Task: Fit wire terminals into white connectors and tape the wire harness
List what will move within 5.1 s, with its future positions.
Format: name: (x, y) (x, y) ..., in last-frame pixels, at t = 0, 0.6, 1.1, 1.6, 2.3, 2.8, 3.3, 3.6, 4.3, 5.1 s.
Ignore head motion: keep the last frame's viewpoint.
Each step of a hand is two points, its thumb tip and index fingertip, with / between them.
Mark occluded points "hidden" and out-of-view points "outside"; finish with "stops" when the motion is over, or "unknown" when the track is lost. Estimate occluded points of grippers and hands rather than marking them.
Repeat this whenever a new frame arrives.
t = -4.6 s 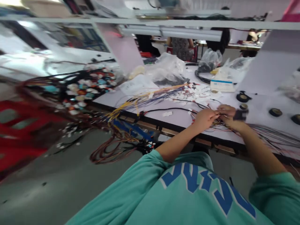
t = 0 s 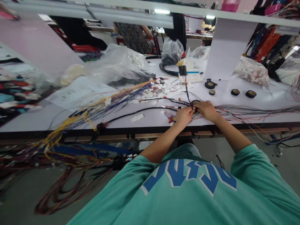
black tape roll: (195, 104) (192, 110) (188, 115) (185, 113) hidden hidden hidden hidden (212, 93) (212, 98)
left hand: (193, 111)/(194, 110) (196, 108)/(196, 109) (196, 110)/(196, 111) (195, 109)/(193, 109) (197, 111)/(195, 113) (197, 108)/(197, 109) (195, 107)/(196, 108) (194, 105)/(194, 106) (195, 105)/(193, 111) (172, 119)/(174, 120)
right hand: (197, 109)/(192, 107) (196, 109)/(195, 109) (202, 108)/(200, 105) (186, 116)/(182, 115) (199, 110)/(197, 108) (200, 109)/(198, 108) (199, 108)/(200, 110) (191, 121)/(192, 123) (208, 96)/(207, 96) (207, 98)/(208, 90)

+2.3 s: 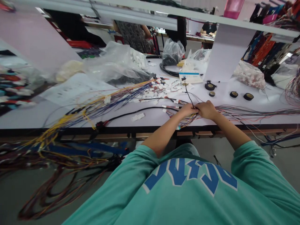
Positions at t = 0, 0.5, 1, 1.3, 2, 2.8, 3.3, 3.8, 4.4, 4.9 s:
left hand: (197, 111)/(195, 114) (197, 109)/(197, 110) (196, 108)/(196, 109) (194, 106)/(194, 107) (195, 106)/(193, 111) (173, 119)/(174, 120) (175, 102)/(175, 101) (171, 110)/(172, 109) (172, 112)/(173, 110) (174, 119)/(173, 118)
right hand: (199, 111)/(197, 109) (200, 110)/(198, 109) (199, 109)/(200, 111) (191, 121)/(192, 124) (207, 97)/(206, 98) (207, 99)/(208, 92) (192, 107)/(191, 107) (188, 100)/(188, 103) (187, 104)/(189, 105) (193, 96)/(192, 94)

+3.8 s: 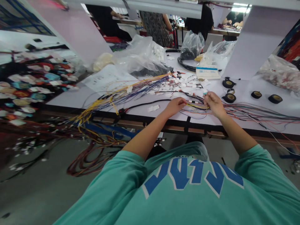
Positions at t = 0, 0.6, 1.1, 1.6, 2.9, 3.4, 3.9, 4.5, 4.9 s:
left hand: (184, 105)/(186, 104) (185, 107)/(186, 105) (186, 115)/(186, 113) (182, 111)/(184, 108) (187, 103)/(184, 99) (185, 101)/(182, 98) (186, 98)/(184, 99) (187, 100)/(183, 100) (186, 101)/(184, 99)
right hand: (203, 96)/(203, 99) (202, 101)/(204, 102) (208, 93)/(207, 90) (224, 76)/(222, 79) (188, 109)/(187, 104) (189, 107)/(187, 105) (192, 106)/(189, 105) (191, 108)/(188, 104) (192, 108)/(189, 108)

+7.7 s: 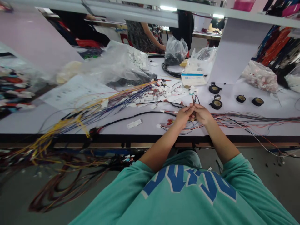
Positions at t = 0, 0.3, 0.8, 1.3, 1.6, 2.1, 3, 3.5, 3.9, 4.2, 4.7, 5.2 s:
black tape roll: (216, 104) (216, 104) (216, 104) (216, 104) (216, 104) (216, 104) (216, 105) (201, 108) (201, 111) (201, 111) (200, 111) (192, 98)
left hand: (196, 107)/(195, 109) (199, 108)/(197, 110) (201, 110)/(199, 112) (200, 113)/(198, 114) (200, 110)/(199, 114) (200, 111)/(200, 114) (198, 109)/(197, 112) (196, 109)/(194, 109) (196, 109)/(194, 110) (196, 110)/(194, 110) (196, 107)/(194, 109) (197, 107)/(192, 109)
right hand: (189, 107)/(190, 106) (190, 106)/(190, 105) (203, 102)/(200, 102) (202, 104)/(200, 105) (204, 101)/(204, 100) (203, 99)/(205, 103) (214, 108)/(212, 104) (203, 109)/(199, 107) (198, 109)/(197, 109) (197, 109)/(198, 110) (199, 110)/(194, 108) (195, 105)/(192, 106)

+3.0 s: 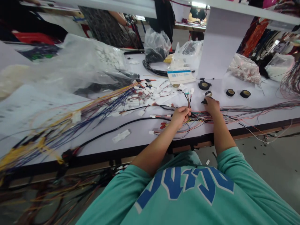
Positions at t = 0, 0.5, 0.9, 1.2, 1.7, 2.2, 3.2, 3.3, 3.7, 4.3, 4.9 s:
black tape roll: (208, 101) (194, 107) (195, 110) (195, 110) (194, 110) (184, 98) (196, 114) (193, 112) (190, 107) (182, 122) (187, 117)
multicolored wire harness with connectors: (191, 115) (190, 114) (190, 114) (190, 114) (189, 113) (190, 113) (192, 112) (190, 112) (186, 113) (189, 114) (184, 114)
left hand: (191, 108)/(190, 111) (189, 108)/(187, 108) (189, 109)/(187, 109) (189, 110)/(187, 110) (189, 106)/(187, 109) (189, 106)/(184, 110) (192, 111)/(188, 109) (190, 110)/(187, 106) (186, 106)/(181, 110) (187, 111)/(184, 113) (184, 107)/(180, 109)
right hand: (206, 104)/(204, 100) (196, 108)/(192, 106) (191, 109)/(190, 109) (190, 108)/(191, 109) (192, 109)/(186, 108) (187, 105)/(184, 105) (190, 101)/(193, 104) (185, 104)/(189, 106) (186, 109)/(183, 104) (181, 110)/(179, 108) (185, 128)/(180, 121)

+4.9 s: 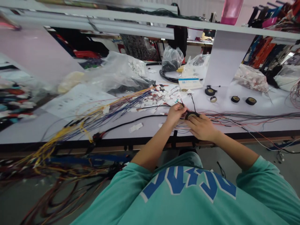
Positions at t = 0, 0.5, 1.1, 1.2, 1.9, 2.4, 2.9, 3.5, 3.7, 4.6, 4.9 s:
black tape roll: (191, 117) (190, 121) (189, 122) (190, 121) (192, 108) (191, 116) (188, 118) (186, 117) (185, 118) (194, 105) hidden
multicolored wire harness with connectors: (189, 114) (190, 113) (190, 114) (189, 114) (192, 116) (195, 114) (195, 115) (194, 114) (194, 114) (194, 115) (198, 114)
left hand: (189, 108)/(186, 109) (188, 109)/(187, 111) (189, 113)/(186, 116) (190, 113)/(186, 116) (189, 119)/(193, 118) (194, 109)/(194, 111) (198, 110)/(193, 113) (193, 111)/(190, 114) (195, 112)/(190, 113) (193, 113)/(193, 116) (196, 113)/(195, 114)
right hand: (189, 127)/(185, 120) (190, 113)/(187, 113) (193, 119)/(187, 112) (192, 121)/(185, 117) (193, 114)/(189, 112) (194, 118)/(192, 117) (194, 117)/(194, 115) (191, 121)/(190, 111) (186, 124)/(183, 118) (195, 111)/(191, 111) (194, 113)/(193, 114)

